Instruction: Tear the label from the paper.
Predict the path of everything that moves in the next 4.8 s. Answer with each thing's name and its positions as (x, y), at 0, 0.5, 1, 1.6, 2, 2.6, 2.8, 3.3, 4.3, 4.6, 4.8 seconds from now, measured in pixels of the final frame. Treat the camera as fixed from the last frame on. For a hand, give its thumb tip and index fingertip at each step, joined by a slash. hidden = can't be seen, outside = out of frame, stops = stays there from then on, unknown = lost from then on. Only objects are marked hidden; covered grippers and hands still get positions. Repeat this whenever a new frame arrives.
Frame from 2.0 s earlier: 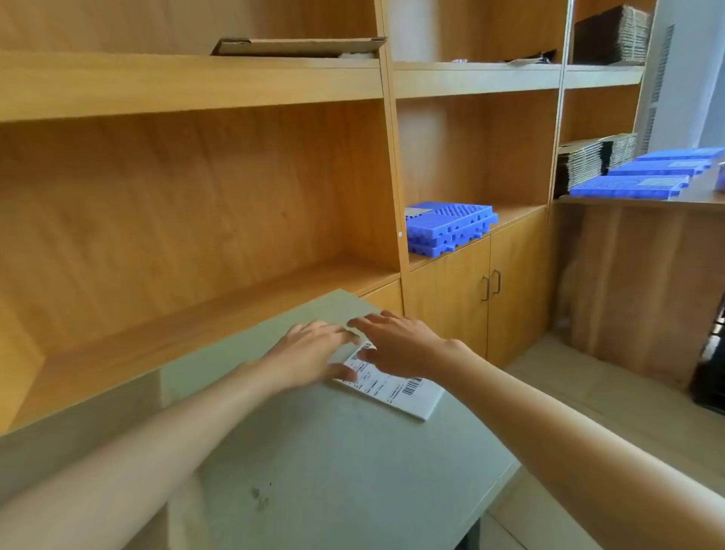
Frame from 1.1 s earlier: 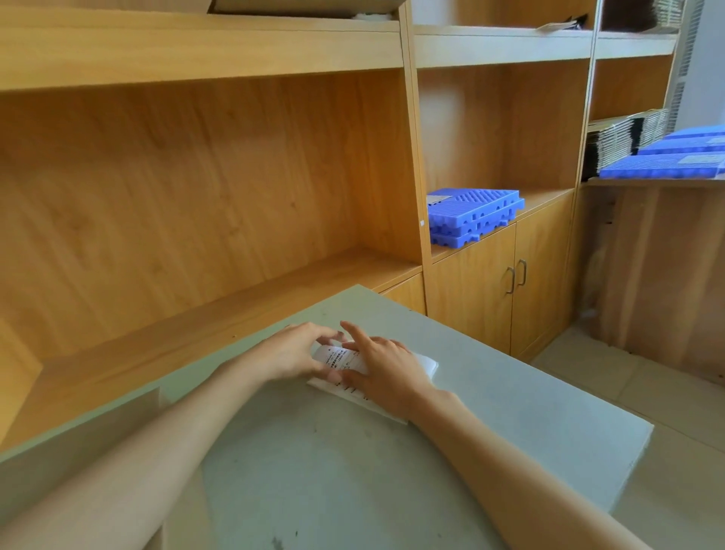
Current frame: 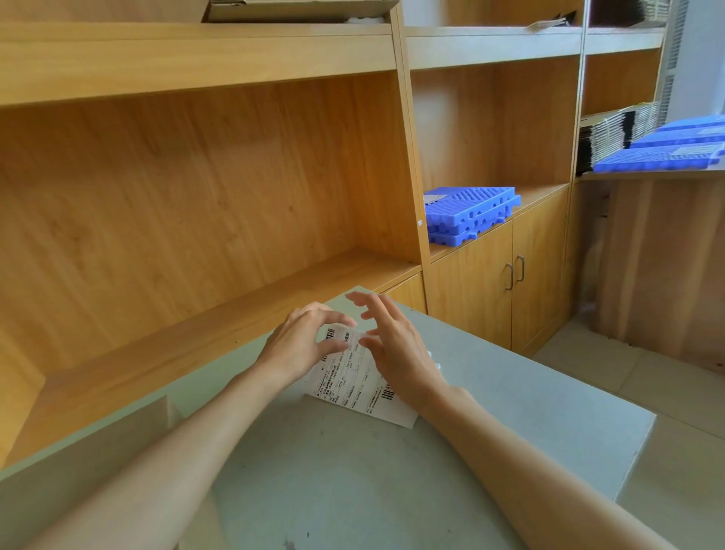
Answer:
white printed shipping label: (358, 380) (336, 342) (330, 370) (317, 380) (311, 376) (315, 379) (318, 370) (313, 376) (318, 370) stops
left hand: (351, 340)/(354, 320) (304, 299)/(306, 306) (364, 315)/(362, 321) (355, 315)/(358, 326) (354, 309)/(356, 323) (359, 306)/(363, 328) (361, 307)/(353, 333) (353, 311)/(340, 336) (359, 313)/(354, 336) (359, 312)/(355, 335) (358, 311)/(358, 332)
right hand: (363, 337)/(349, 295) (383, 304)/(374, 316) (351, 319)/(357, 311) (359, 315)/(364, 337) (361, 311)/(365, 334) (364, 305)/(368, 330) (363, 306)/(366, 329) (371, 311)/(365, 330) (356, 316)/(364, 337) stops

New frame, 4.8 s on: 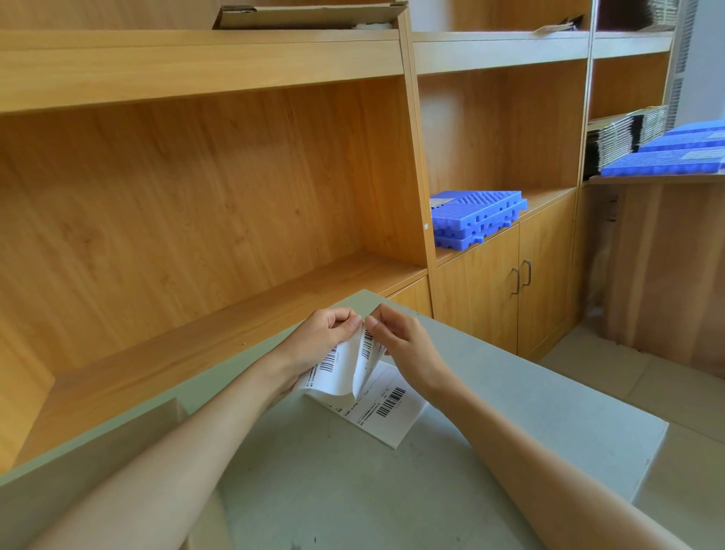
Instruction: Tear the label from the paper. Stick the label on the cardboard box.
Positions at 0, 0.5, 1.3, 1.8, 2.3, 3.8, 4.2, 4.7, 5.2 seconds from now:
white printed shipping label: (324, 370) (298, 387) (333, 317) (323, 318) (316, 323) (295, 298) (312, 329) (179, 361) (16, 365)
folded stack of label sheets: (379, 403) (372, 403) (420, 379) (418, 380) (417, 387) (417, 386) (420, 392) stops
left hand: (365, 315)/(365, 336) (356, 307)/(348, 332) (307, 287)/(313, 300) (297, 284)/(304, 288) (300, 283)/(298, 273) (283, 247)/(266, 236) (313, 260)/(304, 252) (156, 242)/(163, 232) outside
right hand: (365, 318)/(372, 339) (376, 314)/(379, 335) (422, 294)/(418, 313) (412, 295)/(413, 311) (372, 312)/(364, 317) (410, 283)/(385, 316) (362, 278)/(349, 275) (218, 284)/(228, 298) (142, 297)/(95, 292)

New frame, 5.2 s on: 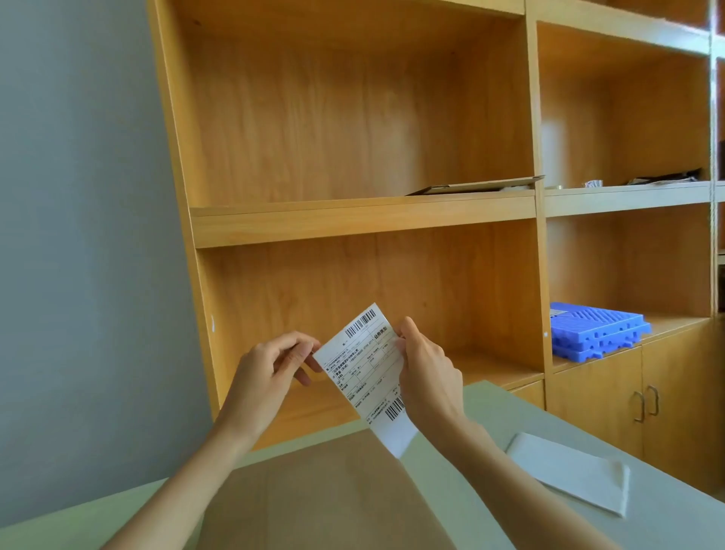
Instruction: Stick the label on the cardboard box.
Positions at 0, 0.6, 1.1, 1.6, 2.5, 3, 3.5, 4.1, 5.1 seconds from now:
white printed shipping label: (369, 376) (361, 378) (363, 381) (367, 382) (362, 436) (364, 440) (340, 447) (341, 362) (359, 365)
translucent label backing paper: hidden hidden hidden hidden hidden hidden (333, 362) (315, 423) (321, 305)
left hand: (312, 342)/(326, 355) (306, 355)/(316, 373) (309, 350)/(317, 370) (315, 356)/(322, 373) (334, 350)/(336, 372) (335, 352)/(337, 374) (323, 345)/(328, 363) (318, 338)/(323, 358) (289, 254)/(305, 264)
right hand: (419, 353)/(400, 346) (416, 366)/(387, 343) (417, 363)/(396, 333) (420, 360)/(399, 344) (339, 346)/(349, 380) (340, 343)/(345, 368) (356, 340)/(362, 361) (364, 340)/(371, 362) (388, 375)/(394, 398)

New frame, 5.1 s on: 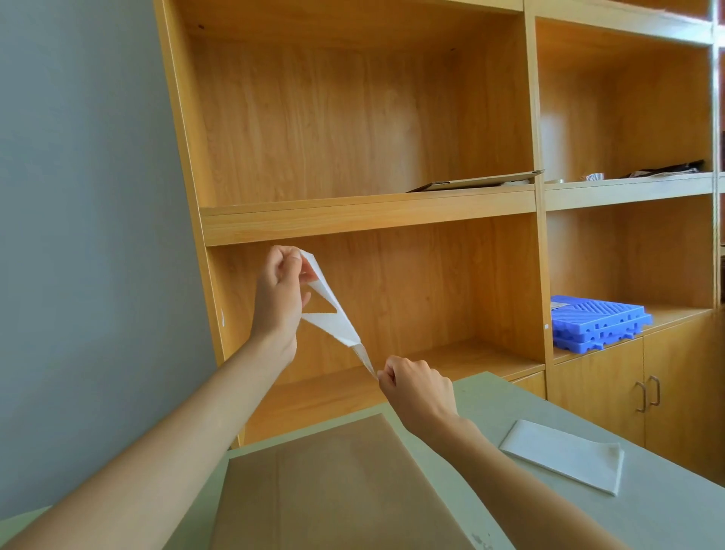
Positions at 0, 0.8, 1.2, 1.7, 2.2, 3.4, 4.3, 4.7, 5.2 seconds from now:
white printed shipping label: (362, 355) (364, 404) (431, 363) (530, 334) (539, 359) (402, 372) (331, 445) (338, 482) (337, 466)
translucent label backing paper: (325, 297) (292, 234) (345, 271) (468, 377) (498, 436) (480, 445) stops
left hand: (295, 251)/(310, 260) (245, 175)/(263, 179) (332, 211)/(345, 223) (466, 319)/(477, 332) (496, 381)/(489, 376) (386, 312)/(380, 316) (306, 407)/(284, 407) (318, 439)/(293, 433) (316, 443)/(292, 432)
right hand: (390, 364)/(395, 386) (434, 368)/(435, 388) (456, 293)/(450, 318) (562, 271)/(547, 285) (569, 299)/(561, 312) (421, 305)/(434, 303) (315, 407)/(325, 400) (319, 438)/(329, 432) (322, 437)/(327, 433)

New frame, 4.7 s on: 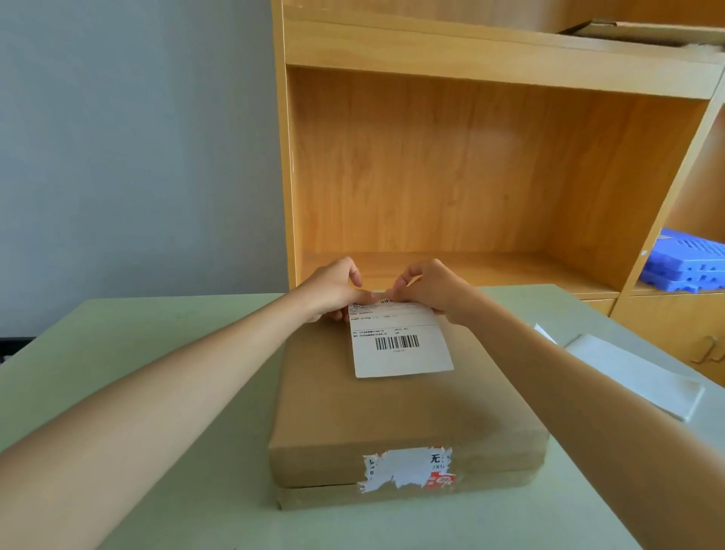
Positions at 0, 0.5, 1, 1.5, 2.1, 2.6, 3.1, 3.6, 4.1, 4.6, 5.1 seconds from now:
left hand: (383, 295)/(359, 284) (380, 299)/(357, 283) (387, 296)/(354, 290) (367, 295)/(345, 290) (385, 296)/(350, 291) (387, 316)/(365, 297) (400, 356)/(383, 310) (386, 338)/(374, 301) (376, 297)/(358, 271) (340, 301)/(353, 273) (390, 322)/(373, 287)
right hand: (384, 294)/(395, 292) (386, 295)/(390, 293) (376, 296)/(398, 292) (400, 294)/(429, 300) (370, 293)/(410, 285) (376, 324)/(411, 306) (393, 365)/(416, 335) (400, 320)/(415, 311) (388, 297)/(415, 279) (428, 301)/(432, 284) (399, 316)/(416, 295)

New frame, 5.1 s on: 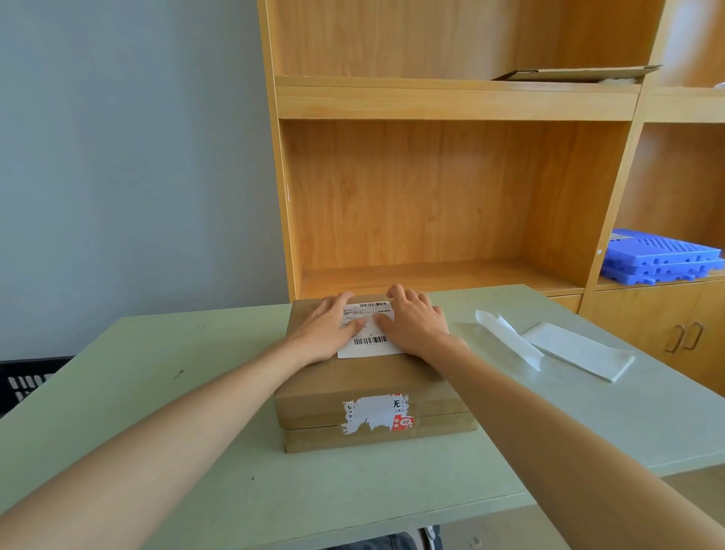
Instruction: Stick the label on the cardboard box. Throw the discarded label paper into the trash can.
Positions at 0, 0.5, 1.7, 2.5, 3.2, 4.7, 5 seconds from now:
translucent label backing paper: (510, 339) (510, 339) (510, 339) (510, 339) (512, 345) (689, 336) outside
left hand: (367, 315)/(355, 290) (358, 317)/(351, 297) (367, 319)/(377, 311) (482, 273)/(490, 280) (491, 335)/(512, 327) (677, 308)/(670, 325) outside
right hand: (376, 311)/(390, 295) (384, 313)/(391, 297) (425, 309)/(409, 314) (524, 264)/(530, 291) (516, 325)/(528, 316) outside outside

